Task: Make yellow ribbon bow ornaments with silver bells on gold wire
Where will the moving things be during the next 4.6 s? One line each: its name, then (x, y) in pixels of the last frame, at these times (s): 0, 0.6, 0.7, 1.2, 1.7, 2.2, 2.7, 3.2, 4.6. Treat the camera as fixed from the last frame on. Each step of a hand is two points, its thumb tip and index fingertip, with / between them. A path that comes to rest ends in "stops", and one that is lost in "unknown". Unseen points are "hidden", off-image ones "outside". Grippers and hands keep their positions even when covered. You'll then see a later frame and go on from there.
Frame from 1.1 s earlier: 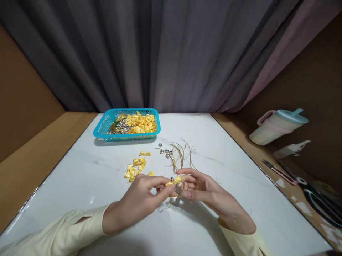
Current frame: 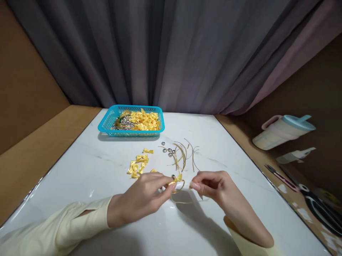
yellow bow ornament with silver bell and gold loop: (176, 181) (179, 189) (179, 187) (177, 180) (177, 180) (174, 176) (173, 172) (172, 172) (176, 179)
needle with pale thread: (189, 188) (176, 183) (177, 177) (194, 192) (187, 202) (192, 189) (191, 190) (190, 191) (195, 180)
left hand: (174, 183)/(175, 191) (176, 193)/(173, 203) (175, 193)/(172, 203) (173, 184)/(177, 191) (173, 183)/(178, 194) (173, 179)/(175, 189) (173, 175)/(175, 185) (173, 175)/(174, 186) (174, 183)/(174, 191)
right hand: (189, 183)/(192, 193) (175, 178)/(177, 191) (177, 171)/(178, 182) (194, 184)/(198, 195) (188, 208)/(178, 203) (196, 186)/(191, 183) (175, 206)/(173, 202) (201, 197)/(200, 219) (207, 178)/(199, 170)

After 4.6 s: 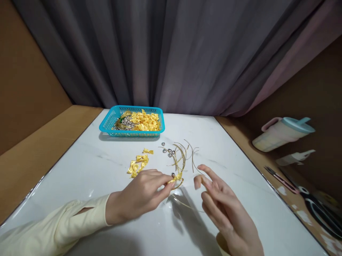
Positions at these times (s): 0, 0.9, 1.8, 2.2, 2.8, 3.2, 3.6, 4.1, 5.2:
yellow bow ornament with silver bell and gold loop: (175, 178) (176, 185) (171, 171) (163, 168) (161, 181) (159, 180) (162, 168) (164, 158) (163, 158)
needle with pale thread: (193, 179) (182, 177) (193, 182) (203, 184) (219, 158) (216, 165) (193, 161) hidden hidden
left hand: (173, 182)/(173, 190) (174, 190)/(169, 201) (167, 170)/(167, 180) (163, 167)/(159, 177) (162, 178)/(156, 190) (160, 177)/(156, 190) (160, 168)/(161, 178) (162, 160)/(163, 171) (164, 161)/(162, 170)
right hand: (205, 178)/(197, 170) (187, 173)/(185, 184) (196, 179)/(190, 175) (207, 182)/(204, 189) (228, 151)/(222, 145) (226, 149)/(226, 144) (196, 160)/(196, 169) (162, 167)/(159, 182) (171, 168)/(174, 165)

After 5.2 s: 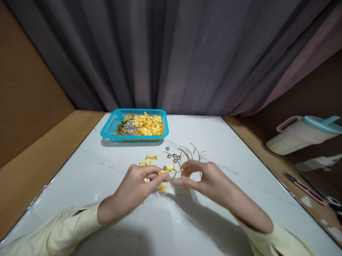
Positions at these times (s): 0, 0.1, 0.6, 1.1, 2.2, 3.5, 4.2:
yellow bow ornament with silver bell and gold loop: (167, 170) (168, 171) (169, 178) (167, 178) (167, 176) (164, 170) (168, 174)
needle with pale thread: hidden hidden hidden (180, 180) (184, 187) (179, 194) (177, 174)
left hand: (168, 174)/(167, 184) (168, 175)/(168, 185) (170, 182)/(171, 193) (168, 180)/(167, 193) (166, 178)/(165, 188) (165, 174)/(164, 184) (166, 180)/(168, 189)
right hand: (176, 182)/(179, 176) (180, 193)/(173, 167) (182, 181)/(182, 181) (182, 182)/(184, 189) (184, 188)/(192, 203) (183, 187)/(185, 204) (186, 167)/(185, 179)

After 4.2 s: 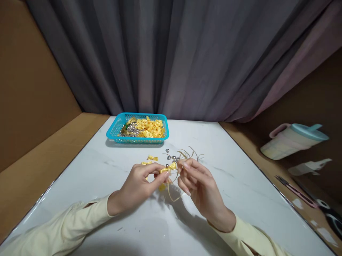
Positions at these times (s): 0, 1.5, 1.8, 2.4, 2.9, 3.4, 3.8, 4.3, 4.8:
yellow bow ornament with silver bell and gold loop: (169, 169) (167, 165) (169, 164) (173, 161) (169, 158) (169, 162) (166, 181) (178, 183) (177, 182)
left hand: (168, 173)/(169, 181) (169, 168)/(170, 176) (169, 168)/(169, 175) (172, 162)/(172, 170) (169, 159)/(168, 166) (172, 164)/(168, 172) (176, 177)/(176, 184) (179, 183)/(174, 194) (179, 181)/(179, 190)
right hand: (184, 161)/(184, 171) (169, 176)/(168, 182) (169, 176)/(168, 184) (169, 169)/(178, 186) (165, 172)/(169, 176) (170, 175)/(180, 161) (177, 173)/(178, 162) (180, 164)/(186, 158) (174, 171)/(187, 185)

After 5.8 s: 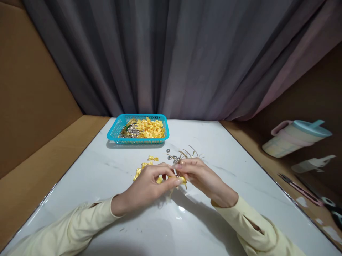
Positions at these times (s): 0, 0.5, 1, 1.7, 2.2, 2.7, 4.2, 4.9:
yellow bow ornament with silver bell and gold loop: (178, 180) (179, 182) (179, 182) (182, 194) (183, 209) (178, 193) (174, 186) (172, 193)
needle with pale thread: hidden hidden (177, 167) (204, 138) (221, 139) (201, 148) (182, 184) (178, 182)
left hand: (180, 179)/(178, 188) (180, 183)/(180, 192) (181, 184)/(181, 190) (185, 196)/(180, 207) (186, 211)/(179, 222) (180, 196)/(174, 207) (170, 182)/(167, 196) (172, 186)/(179, 186)
right hand: (173, 165)/(189, 176) (176, 166)/(192, 181) (178, 164)/(195, 180) (206, 137)/(218, 151) (225, 128)/(233, 140) (203, 145)/(207, 147) (186, 183)/(191, 194) (182, 176)/(186, 187)

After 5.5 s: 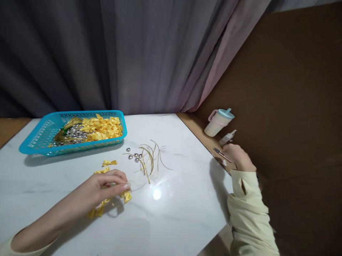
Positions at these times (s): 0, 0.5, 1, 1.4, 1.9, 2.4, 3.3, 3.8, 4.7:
yellow bow ornament with silver bell and gold loop: (123, 197) (122, 191) (121, 191) (118, 186) (121, 184) (120, 186) (115, 200) (115, 200) (119, 200)
pink-handled thread snips: (223, 155) (204, 151) (137, 185) (138, 184) (141, 181) (134, 183) (134, 183) (174, 171) (170, 175)
needle with pale thread: (134, 185) (132, 182) (128, 179) (127, 172) (125, 170) (125, 171) (125, 171) (120, 173) (111, 177)
left hand: (130, 185)/(125, 199) (128, 177)/(129, 184) (124, 176)/(128, 181) (123, 171)/(128, 174) (120, 169)/(126, 171) (123, 170)/(129, 173) (122, 167)/(127, 170) unknown
right hand: (215, 148)/(216, 149) (204, 153)/(203, 158) (144, 184)/(134, 183) (140, 186)/(135, 181) (144, 185)/(144, 191) (135, 186)/(137, 194) (138, 185)/(140, 192) (173, 173)/(180, 179) (129, 198)/(126, 199)

